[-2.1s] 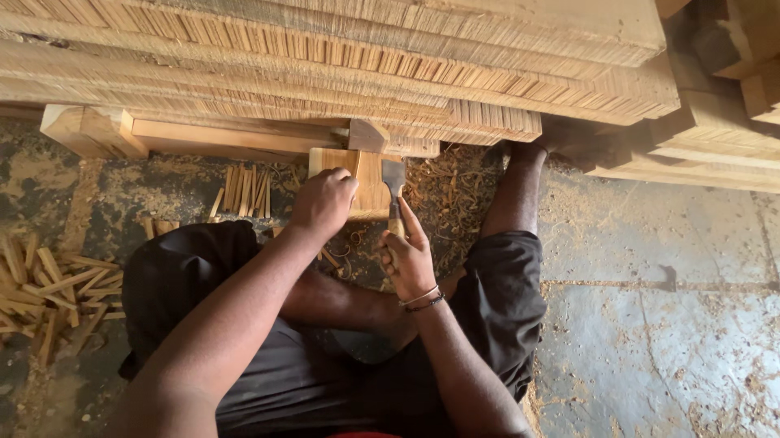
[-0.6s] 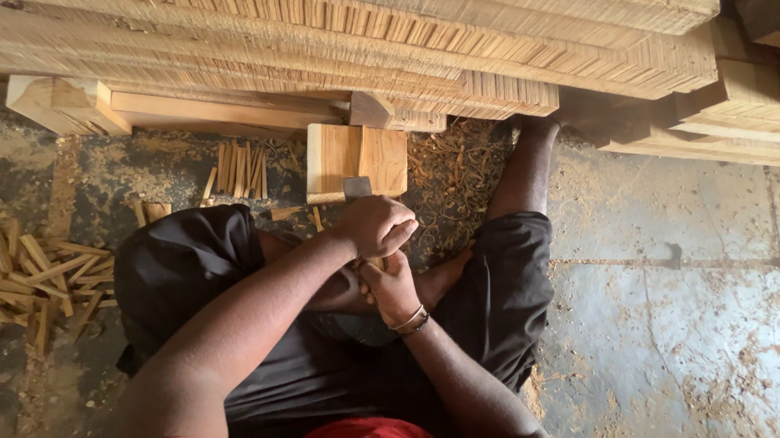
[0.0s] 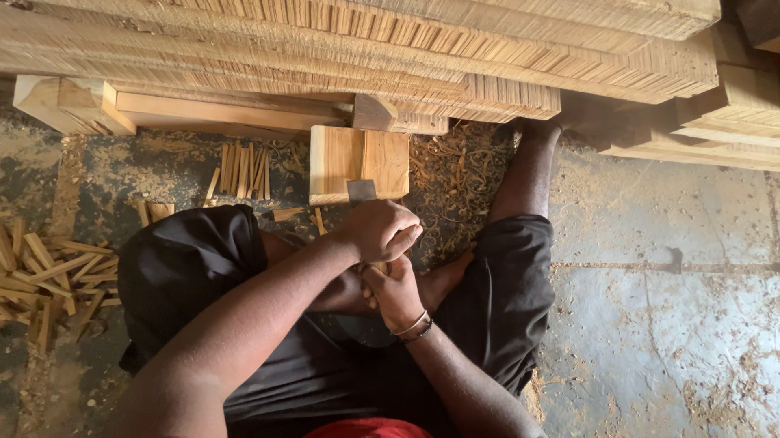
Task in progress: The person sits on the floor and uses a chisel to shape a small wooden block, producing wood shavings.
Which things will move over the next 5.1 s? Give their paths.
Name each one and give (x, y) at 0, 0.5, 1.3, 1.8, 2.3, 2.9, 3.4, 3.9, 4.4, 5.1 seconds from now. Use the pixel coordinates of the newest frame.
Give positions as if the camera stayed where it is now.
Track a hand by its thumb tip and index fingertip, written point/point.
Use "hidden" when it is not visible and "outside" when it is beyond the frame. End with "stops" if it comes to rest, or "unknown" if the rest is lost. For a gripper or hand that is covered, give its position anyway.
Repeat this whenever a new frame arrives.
wide chisel with wooden handle: (369, 234) (368, 224) (373, 167) (393, 171) (424, 188) (412, 194) (395, 205) (395, 210) (387, 230) (375, 228)
left hand: (418, 231)/(405, 237) (413, 221)/(401, 224) (414, 156)/(411, 155) (359, 149)/(356, 148) (359, 171)/(356, 163) (347, 168)/(349, 158) (369, 172)/(363, 171) (365, 173)/(364, 167) (423, 230)/(414, 229) (423, 225)/(414, 228)
right hand: (364, 268)/(364, 263) (360, 258)/(361, 250) (356, 194)/(360, 188) (401, 191)/(395, 158) (424, 199)/(430, 171) (410, 204)/(418, 176) (390, 217)/(400, 188) (388, 227)/(400, 196) (377, 262)/(382, 244) (371, 260)/(373, 256)

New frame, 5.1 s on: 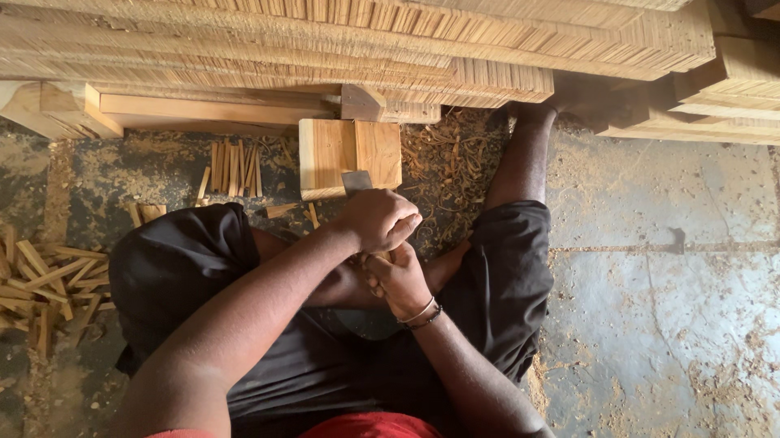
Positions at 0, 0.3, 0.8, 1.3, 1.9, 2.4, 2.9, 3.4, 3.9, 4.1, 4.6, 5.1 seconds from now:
wide chisel with wooden handle: (369, 225) (368, 223) (365, 194) (375, 177) (405, 210) (413, 205) (393, 210) (390, 210) (379, 229) (371, 226) (367, 193) (367, 150)
left hand: (417, 221)/(408, 224) (414, 218)/(400, 223) (410, 180)/(405, 182) (419, 172)/(408, 176) (401, 162)/(390, 162) (353, 149)/(352, 150) (362, 165)/(354, 159) (360, 168)/(353, 156) (418, 225)/(407, 229) (416, 220)/(401, 227) (413, 183)/(402, 190) (410, 127)/(400, 137)
right hand: (367, 258)/(368, 254) (364, 255)/(365, 250) (359, 219)/(363, 214) (368, 206)/(368, 201) (393, 234)/(406, 197) (400, 226)/(421, 191) (381, 233)/(398, 194) (379, 233)/(396, 193) (373, 260)/(375, 245) (366, 258)/(368, 252) (360, 222)/(363, 215) (353, 177)/(355, 169)

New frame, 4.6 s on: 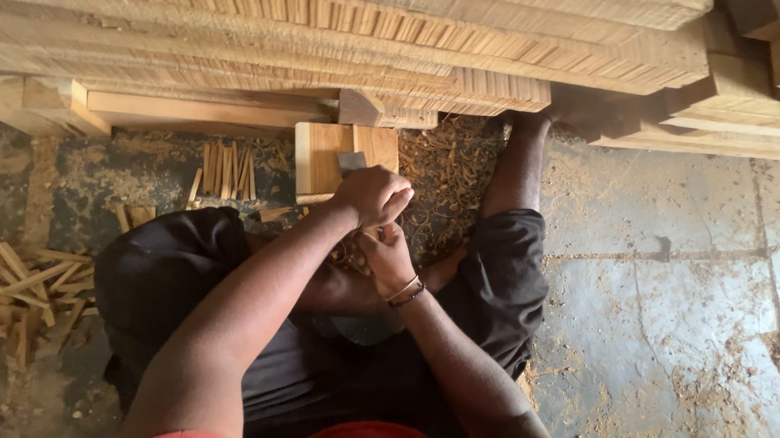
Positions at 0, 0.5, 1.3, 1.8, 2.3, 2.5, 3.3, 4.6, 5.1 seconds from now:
wide chisel with wooden handle: (364, 203) (364, 161) (398, 191) (390, 212) (375, 231) (372, 230) (374, 174) (398, 202) (409, 196)
small thin wooden stick: (356, 145) (356, 146) (356, 149) (359, 150) (360, 152) (360, 152) hidden (360, 149) (376, 164)
left hand: (409, 193)/(399, 199) (407, 138)/(396, 147) (351, 174)/(354, 174) (357, 173)/(358, 171) (416, 235)/(404, 239) (417, 230)/(401, 234) (415, 168)/(402, 174) (360, 167)/(361, 164) (356, 160)/(361, 159)
right hand: (358, 231)/(360, 225) (351, 187)/(353, 179) (387, 213)/(404, 178) (380, 232)/(394, 196) (370, 263)/(371, 251) (367, 262)/(368, 255) (364, 196)/(367, 193) (395, 217)/(401, 186) (405, 211)/(418, 181)

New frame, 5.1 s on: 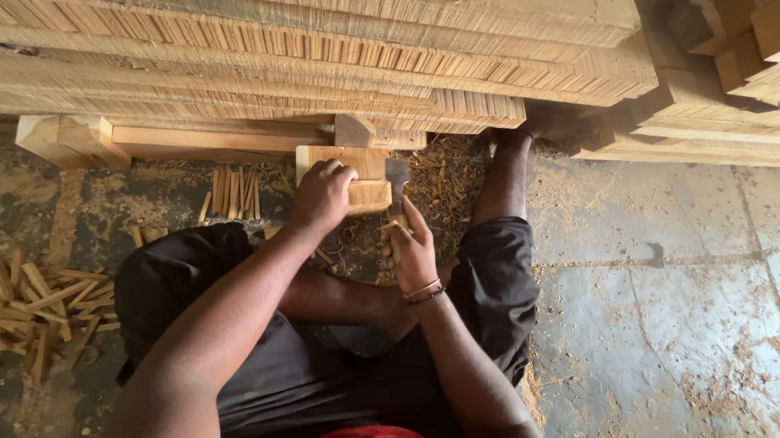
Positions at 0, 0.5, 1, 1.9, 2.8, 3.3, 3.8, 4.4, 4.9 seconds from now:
wide chisel with wooden handle: (396, 212) (399, 207) (386, 213) (364, 221) (363, 220) (372, 209) (396, 160) (405, 160) (397, 149)
small thin wooden stick: (366, 183) (355, 191) (357, 165) (356, 164) hidden hidden (330, 179) (338, 197) (363, 173)
left hand: (346, 179)/(351, 178) (350, 173)/(357, 172) (352, 182)/(353, 169) (408, 219)/(400, 221) (388, 176)/(382, 184) (330, 148)/(332, 157) (301, 195)/(333, 176) (325, 187)/(336, 186) (362, 166)/(368, 166)
right hand: (393, 225)/(405, 197) (394, 221)/(406, 193) (379, 227)/(391, 197) (359, 252)/(362, 249) (355, 246)/(362, 218) (360, 259)/(369, 202) (388, 158)/(407, 146) (406, 150)/(412, 146) (423, 128)/(402, 142)

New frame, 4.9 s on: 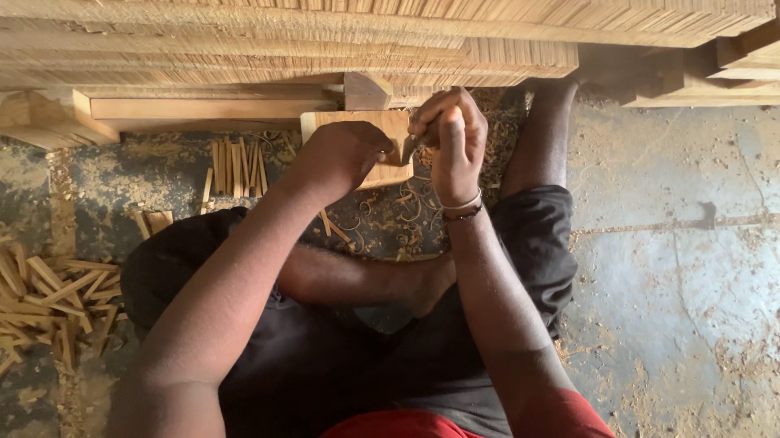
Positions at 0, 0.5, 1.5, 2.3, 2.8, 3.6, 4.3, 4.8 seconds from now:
wide chisel with wooden handle: (425, 134) (419, 127) (406, 128) (410, 128) (403, 138) (412, 128) (410, 131) (404, 129)
right hand: (459, 110)/(431, 124) (452, 93)/(425, 111) (431, 92)/(402, 117) (437, 97)/(408, 120) (429, 97)/(402, 126) (431, 98)/(402, 123) (438, 93)/(409, 115) (440, 97)/(409, 115)

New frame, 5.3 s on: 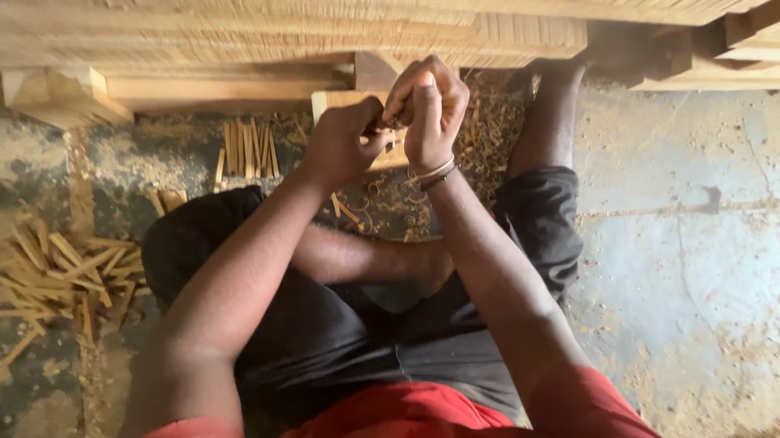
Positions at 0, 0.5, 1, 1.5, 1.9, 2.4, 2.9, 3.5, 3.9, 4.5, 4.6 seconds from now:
wide chisel with wooden handle: (407, 116) (416, 121) (407, 122) (411, 117) (407, 117) (409, 123) (416, 108) (431, 129) (515, 170) (441, 159) (435, 160)
small thin wooden stick: (384, 142) (389, 143) (383, 146) (385, 142) (382, 139) (383, 147) (386, 144) (382, 136) (380, 132) (377, 123) (375, 126)
left hand: (392, 135)/(379, 125) (392, 140)/(377, 132) (390, 142)/(377, 132) (388, 141)/(386, 130) (385, 141)/(383, 131) (387, 139)/(383, 128) (388, 140)/(386, 131) (368, 121)/(373, 106) (365, 156)/(360, 161) stops
right hand: (434, 74)/(404, 99) (435, 86)/(405, 110) (434, 79)/(408, 106) (440, 76)/(409, 99) (430, 77)/(400, 101) (434, 72)/(403, 99) (443, 72)/(411, 94) (484, 98)/(446, 107) (586, 150)/(549, 151) (470, 156)/(460, 148) (463, 159)/(454, 146)

